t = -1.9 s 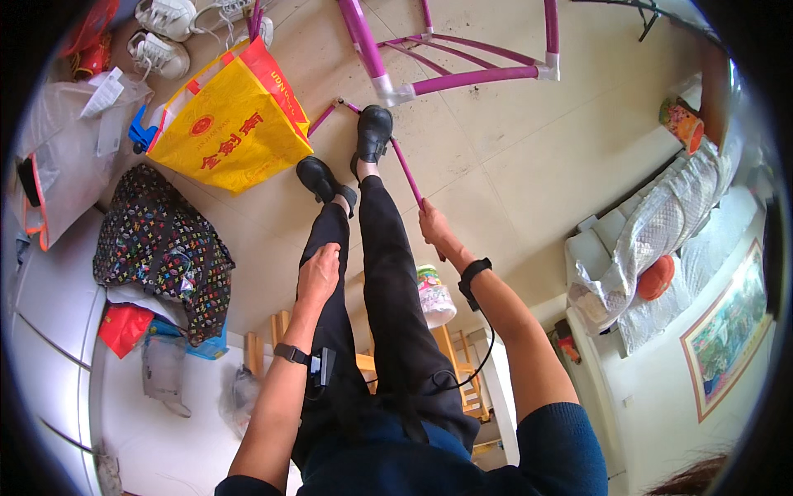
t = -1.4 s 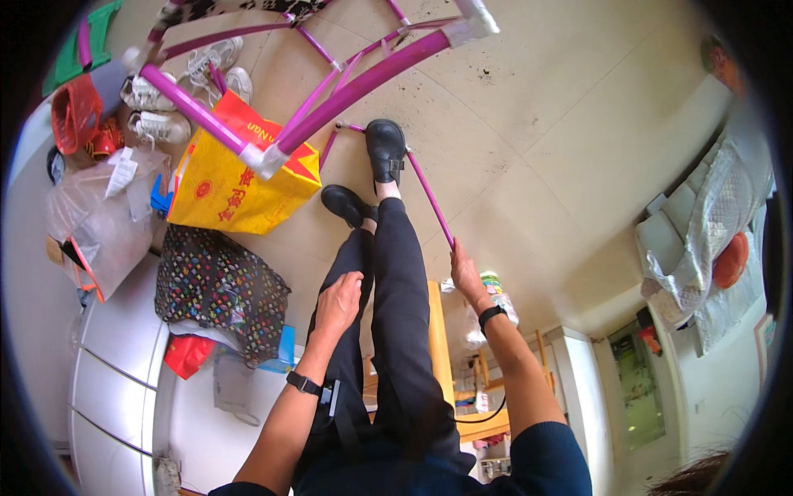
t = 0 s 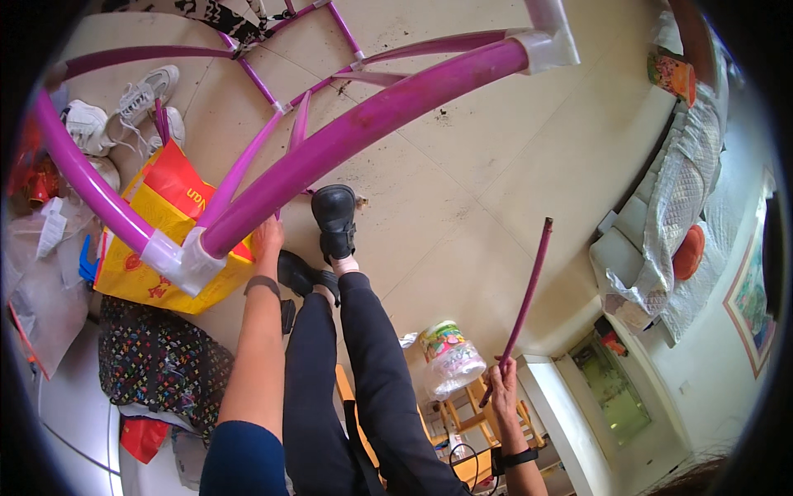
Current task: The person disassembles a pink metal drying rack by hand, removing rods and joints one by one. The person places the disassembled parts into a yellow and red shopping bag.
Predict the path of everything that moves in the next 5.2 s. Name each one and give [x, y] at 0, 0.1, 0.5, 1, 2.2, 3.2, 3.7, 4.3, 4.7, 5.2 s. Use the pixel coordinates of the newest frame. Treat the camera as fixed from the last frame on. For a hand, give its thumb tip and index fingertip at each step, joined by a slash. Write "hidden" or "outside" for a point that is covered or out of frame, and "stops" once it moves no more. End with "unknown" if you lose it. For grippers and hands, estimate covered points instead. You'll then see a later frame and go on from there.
yellow and red shopping bag: [167, 236] [167, 236] [167, 236] [167, 236] [181, 244] [222, 312] [208, 317] [211, 302] [185, 305] [158, 307]
long pink rod with rusty tip: [523, 310] [516, 312] [503, 300] [526, 275] [249, 184] [221, 264] [221, 264] [221, 264] [221, 264] hidden
short pink rod with corner joint: [357, 201] [357, 201] [357, 201] [357, 201] [357, 201] [350, 203] [337, 207] [191, 335] hidden hidden
left hand: [280, 220]/[268, 204] [287, 219]/[278, 206] [305, 225]/[302, 229] [270, 217]/[271, 203] [149, 258]/[133, 237] [221, 388]/[215, 377] [232, 389]/[224, 377] [239, 399]/[241, 399] [192, 431]/[187, 423] [159, 416]/[156, 403]
right hand: [494, 365]/[496, 357] [488, 368]/[489, 359] [478, 364]/[479, 353] [494, 342]/[495, 332] [218, 267]/[205, 238] [347, 237]/[353, 234] [332, 218]/[335, 208] [234, 352]/[230, 336] [316, 375]/[313, 364] unknown

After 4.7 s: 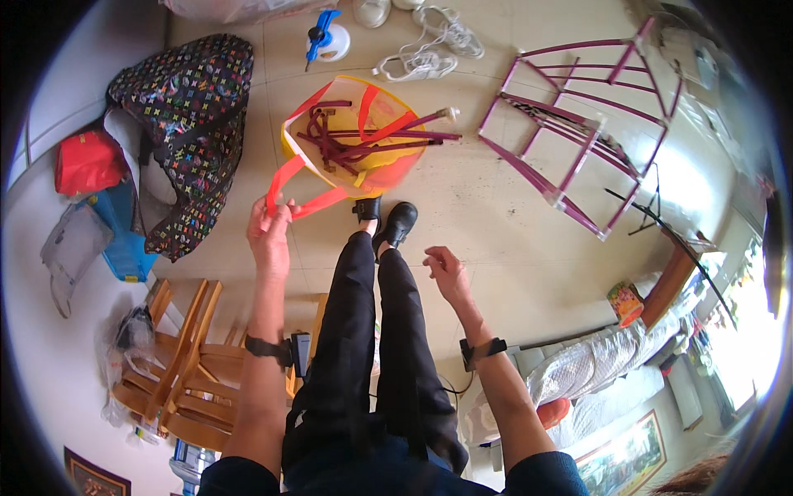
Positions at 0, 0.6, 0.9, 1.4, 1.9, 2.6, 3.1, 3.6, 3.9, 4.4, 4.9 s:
yellow and red shopping bag: [353, 139] [311, 110] [320, 100] stops
pink metal drying rack: [580, 134] [580, 134] [580, 134] [580, 134] [574, 130] [588, 227] [557, 229] [537, 226] [547, 227] stops
long bright pink rod: hidden [658, 87] [658, 87] [658, 87] [629, 78] [628, 149] [581, 185] [556, 205] [565, 207] [551, 206] [558, 199]
short pink tube: hidden hidden hidden hidden hidden hidden [552, 247] [532, 259] [534, 258] [517, 257] [523, 269]
short pink tube with white joint: hidden hidden hidden [671, 82] [597, 65] [637, 117] [563, 151] [535, 192] [539, 195] [524, 222] [532, 250]
left hand: [283, 207]/[282, 197] [260, 163]/[252, 152] [347, 154]/[338, 140] [506, 186]/[506, 177] [332, 199]/[333, 190] [593, 166]/[618, 143] [548, 140]/[561, 117] [516, 177]/[518, 161] [515, 180]/[517, 164] [481, 215]/[473, 199] [462, 256]/[443, 243]

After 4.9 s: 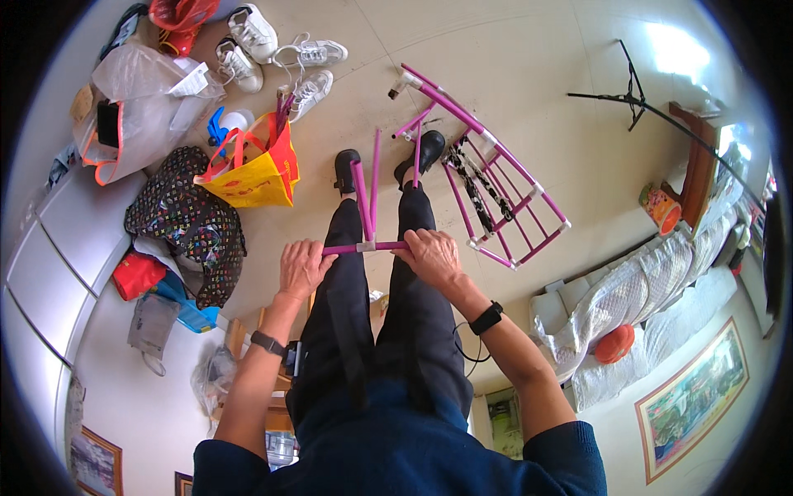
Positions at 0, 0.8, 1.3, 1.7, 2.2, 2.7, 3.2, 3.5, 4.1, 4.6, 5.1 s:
long bright pink rod: [374, 186] [308, 144] [339, 160] [307, 137] [307, 163] [367, 235] [379, 221] [380, 222] [352, 185] [342, 160] [346, 203]
short pink tube: hidden hidden hidden hidden [421, 237] [388, 163] [412, 160] stops
short pink tube: [399, 246] [387, 208] [412, 235] [397, 202] [405, 199] [406, 201] [401, 191] [407, 200] stops
short pink tube with white joint: [339, 249] [331, 230] [354, 250] [343, 232] [353, 269] [364, 192] [379, 161] stops
left hand: [336, 257]/[319, 254] [319, 247]/[300, 245] [336, 264]/[319, 261] [331, 252]/[315, 243] [282, 149]/[291, 131] [347, 250]/[343, 242] [368, 233]/[369, 235] [374, 238]/[374, 240] [319, 194]/[315, 191] [303, 149]/[305, 145] [321, 225]/[314, 229]
right hand: [396, 252]/[413, 247] [370, 230]/[373, 218] [389, 257]/[403, 247] [380, 234]/[379, 224] [406, 258]/[403, 243] [386, 298]/[387, 287] [390, 287]/[387, 281] [385, 247]/[379, 246] [387, 249]/[376, 250] [387, 270]/[375, 270] [378, 264]/[365, 262]

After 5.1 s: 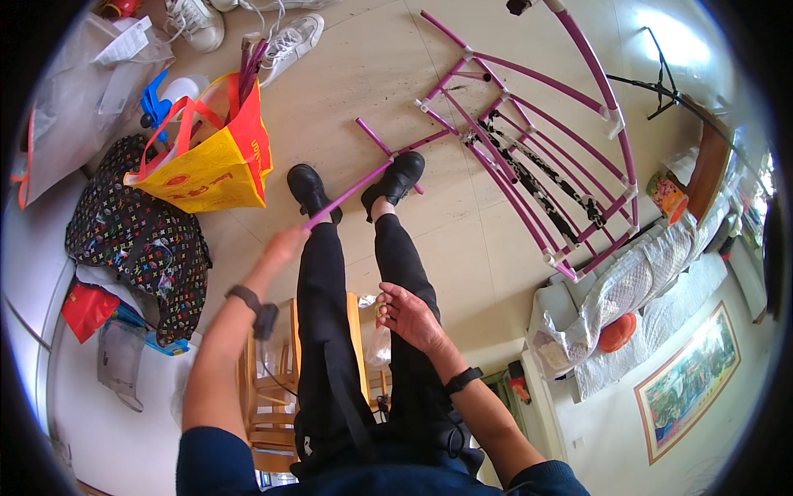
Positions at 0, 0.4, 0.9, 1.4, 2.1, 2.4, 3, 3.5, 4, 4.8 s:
long bright pink rod: [343, 198] [391, 230] [429, 205] [356, 230] [287, 221] [306, 213] [310, 201] [301, 192] [324, 191] [285, 184]
short pink tube: [424, 141] [424, 141] [424, 141] [424, 141] [419, 151] [429, 157] [431, 181] [449, 184] [369, 199] [334, 213]
short pink tube: [418, 188] [418, 188] [418, 188] [418, 188] [396, 166] [412, 170] [444, 177] [441, 175] [441, 175] [447, 183]
short pink tube with white joint: [374, 136] [374, 136] [374, 136] [374, 136] [381, 126] [383, 151] [404, 165] stops
left hand: [306, 230]/[297, 234] [402, 256]/[408, 266] [439, 264]/[433, 264] [404, 237]/[405, 238] [320, 223]/[330, 226] [342, 217]/[350, 221] [352, 207]/[360, 210] [353, 200]/[361, 201] [361, 196]/[368, 195] [323, 195]/[330, 189]
right hand: [403, 291]/[383, 286] [414, 261]/[405, 263] [458, 249]/[463, 246] [431, 270]/[430, 262] [431, 153]/[437, 151] [434, 165]/[437, 159] [434, 190]/[439, 184] [450, 193]/[456, 188] [394, 211]/[387, 212] [445, 185]/[455, 186]

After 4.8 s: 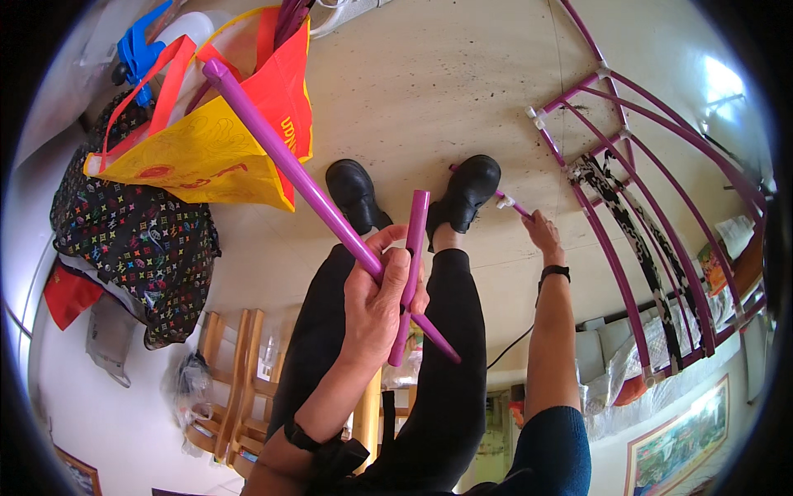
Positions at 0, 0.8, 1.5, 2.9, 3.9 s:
yellow and red shopping bag: [211, 124] [211, 124] [211, 124] [232, 165] [200, 187]
long bright pink rod: [337, 223] [380, 234] [348, 220] outside [211, 165]
short pink tube: [410, 273] [441, 287] [401, 277] hidden hidden
short pink tube: [524, 213] [511, 225] [552, 152] hidden hidden
short pink tube with white joint: [499, 196] [499, 196] [498, 168] hidden hidden
left hand: [403, 249]/[410, 233] [433, 248]/[434, 234] [408, 256]/[408, 239] [235, 193]/[188, 172] [164, 355]/[156, 334]
right hand: [523, 216]/[532, 220] [505, 228]/[502, 238] [521, 158]/[530, 156] [399, 8]/outside [212, 269]/[198, 248]

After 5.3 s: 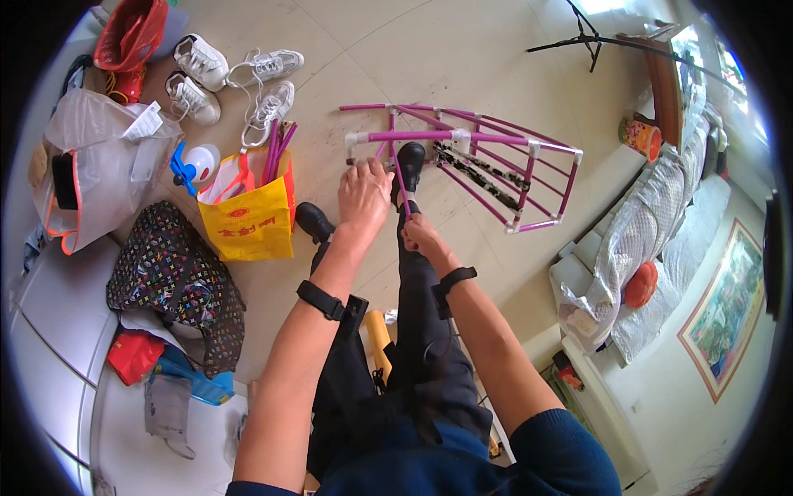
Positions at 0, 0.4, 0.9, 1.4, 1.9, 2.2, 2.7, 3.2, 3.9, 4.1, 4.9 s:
yellow and red shopping bag: [248, 208] [248, 208] [248, 208] [248, 208] [248, 208] [248, 208] [245, 204] [240, 214] [246, 235] stops
pink metal drying rack: [477, 161] [477, 161] [477, 161] [477, 161] [477, 161] [477, 161] [477, 161] [477, 161] [477, 161] [477, 161] [420, 185]
thin pink rod: [401, 188] [417, 192] [410, 184] [350, 212] [338, 132] [360, 156] [395, 76] [373, 68] hidden hidden hidden
thin pink rod: hidden [382, 149] [404, 192] [345, 217] [353, 128] [353, 128] [373, 75] [355, 76] hidden hidden hidden
left hand: [385, 176]/[370, 161] [374, 179]/[365, 170] [403, 226]/[412, 240] [389, 254]/[400, 253] [376, 243]/[372, 239] [346, 239]/[345, 233] [271, 188]/[257, 190] [258, 239]/[253, 240] [234, 309]/[224, 303] [223, 299]/[211, 294] [292, 234]/[281, 225]
right hand: [402, 221]/[406, 222] [411, 225]/[414, 232] [407, 210]/[397, 216] [389, 249]/[377, 259] [375, 221]/[372, 218] [383, 215]/[383, 215] [395, 127]/[401, 132] [380, 116]/[385, 113] [284, 238]/[271, 231] [357, 149]/[351, 119] [516, 304]/[519, 310]

